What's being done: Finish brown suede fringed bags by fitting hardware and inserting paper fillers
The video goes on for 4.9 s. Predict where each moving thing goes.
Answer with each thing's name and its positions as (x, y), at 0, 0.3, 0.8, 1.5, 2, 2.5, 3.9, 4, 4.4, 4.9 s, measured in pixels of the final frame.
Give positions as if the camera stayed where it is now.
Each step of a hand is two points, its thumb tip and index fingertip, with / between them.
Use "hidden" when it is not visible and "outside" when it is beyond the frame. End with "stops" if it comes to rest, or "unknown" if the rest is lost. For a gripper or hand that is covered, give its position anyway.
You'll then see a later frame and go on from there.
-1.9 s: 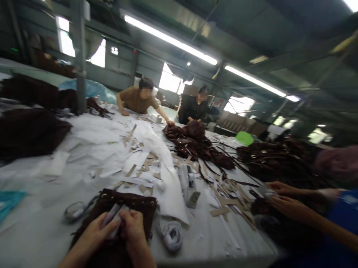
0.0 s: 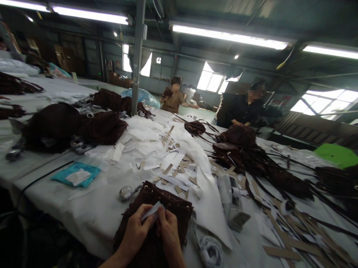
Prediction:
white wrapping paper piece: (152, 213) (155, 213) (156, 211) (154, 216) (154, 222) (155, 220) (154, 223) (154, 225) (153, 224) (155, 217)
left hand: (154, 213)/(156, 208) (153, 211)/(156, 205) (154, 217)/(158, 209) (158, 211)/(155, 220) (158, 217)/(155, 225) (159, 219)/(156, 223) (154, 223)/(155, 230) (154, 225)/(155, 230) (154, 226)/(155, 230) (156, 213)/(156, 217)
right hand: (161, 206)/(158, 218) (160, 208)/(159, 219) (157, 208)/(158, 220) (161, 208)/(160, 222) (200, 215)/(195, 220) (240, 203)/(239, 213) (158, 214)/(159, 231) (158, 214)/(159, 233) (156, 213)/(158, 232) (156, 218)/(153, 229)

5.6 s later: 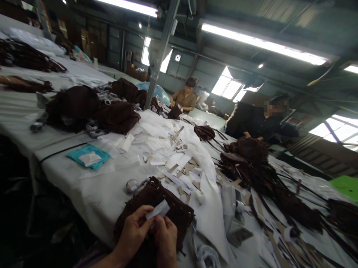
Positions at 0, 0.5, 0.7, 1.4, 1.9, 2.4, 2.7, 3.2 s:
white wrapping paper piece: (158, 212) (158, 214) (158, 215) (158, 217) stops
left hand: (155, 216)/(154, 211) (153, 224)/(160, 224) (152, 226)/(159, 230) (157, 223)/(152, 235) (156, 227)/(152, 238) (156, 228)/(152, 238) (156, 228)/(151, 239) (157, 223)/(152, 235)
right hand: (157, 213)/(153, 218) (158, 217)/(156, 226) (161, 215)/(156, 227) (157, 215)/(151, 223) (257, 228)/(251, 236) (251, 226)/(250, 231) (246, 236)/(241, 243) (180, 232)/(177, 239)

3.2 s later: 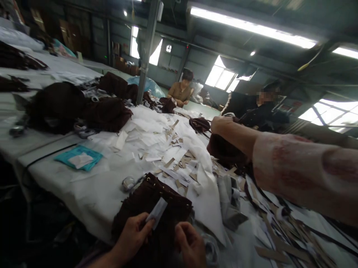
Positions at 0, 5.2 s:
brown suede fringed bag: (153, 220) (166, 211)
left hand: (155, 217)/(151, 229) (159, 204)/(164, 192)

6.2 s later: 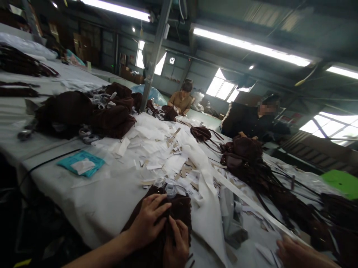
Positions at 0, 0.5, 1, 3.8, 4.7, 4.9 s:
brown suede fringed bag: (161, 225) (162, 232) (164, 231) (171, 217) (165, 227) (165, 227)
white wrapping paper piece: hidden hidden hidden (150, 168) (166, 215) (168, 223)
left hand: (161, 213)/(169, 203) (151, 216)/(158, 221) (175, 214)/(173, 217) (148, 161)/(149, 162) (175, 219)/(174, 221) (171, 219)/(172, 220)
right hand: (170, 225)/(170, 216) (185, 222)/(186, 219) (170, 232)/(168, 226) (173, 216)/(166, 219) (173, 221)/(174, 216) (179, 226)/(177, 224)

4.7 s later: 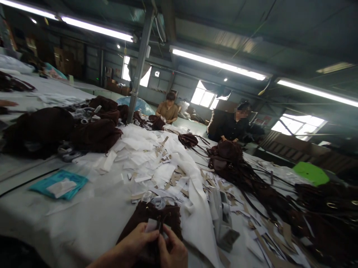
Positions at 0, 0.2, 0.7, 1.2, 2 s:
white wrapping paper piece: (156, 228) (158, 236) (155, 242) (155, 238) (149, 232)
left hand: (163, 230)/(163, 232) (160, 230)/(161, 231) (158, 233)/(159, 241) (157, 234)/(158, 246) (156, 236)/(155, 232)
right hand: (163, 233)/(164, 228) (169, 237)/(168, 236) (163, 250)/(162, 245) (154, 254)/(154, 241) (155, 225)/(152, 229)

